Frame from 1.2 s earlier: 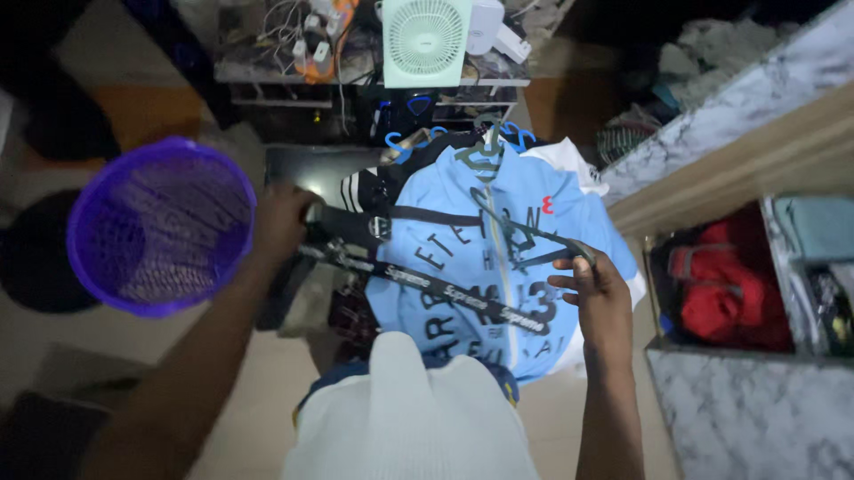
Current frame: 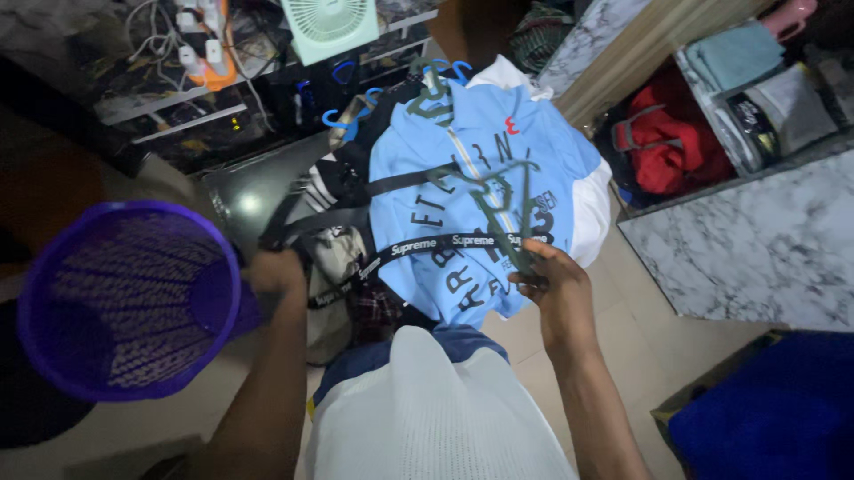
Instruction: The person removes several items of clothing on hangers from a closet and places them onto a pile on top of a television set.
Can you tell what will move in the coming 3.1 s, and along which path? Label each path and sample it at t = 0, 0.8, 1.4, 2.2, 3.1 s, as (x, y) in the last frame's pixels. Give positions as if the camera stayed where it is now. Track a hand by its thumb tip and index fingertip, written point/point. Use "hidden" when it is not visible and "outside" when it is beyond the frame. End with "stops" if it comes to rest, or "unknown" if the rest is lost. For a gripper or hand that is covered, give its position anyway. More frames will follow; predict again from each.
dark green plastic hanger: (507, 213) (508, 234) (510, 239) (542, 210) outside
bunch of black belts: (350, 244) (377, 226) (368, 230) (393, 233) hidden
left hand: (288, 242)/(273, 243) (366, 255)/(325, 203) (341, 242)/(326, 228) (511, 229)/(517, 222) outside
right hand: (545, 264)/(527, 247) (546, 292)/(529, 279) (544, 294)/(530, 282) (574, 311)/(568, 279) outside

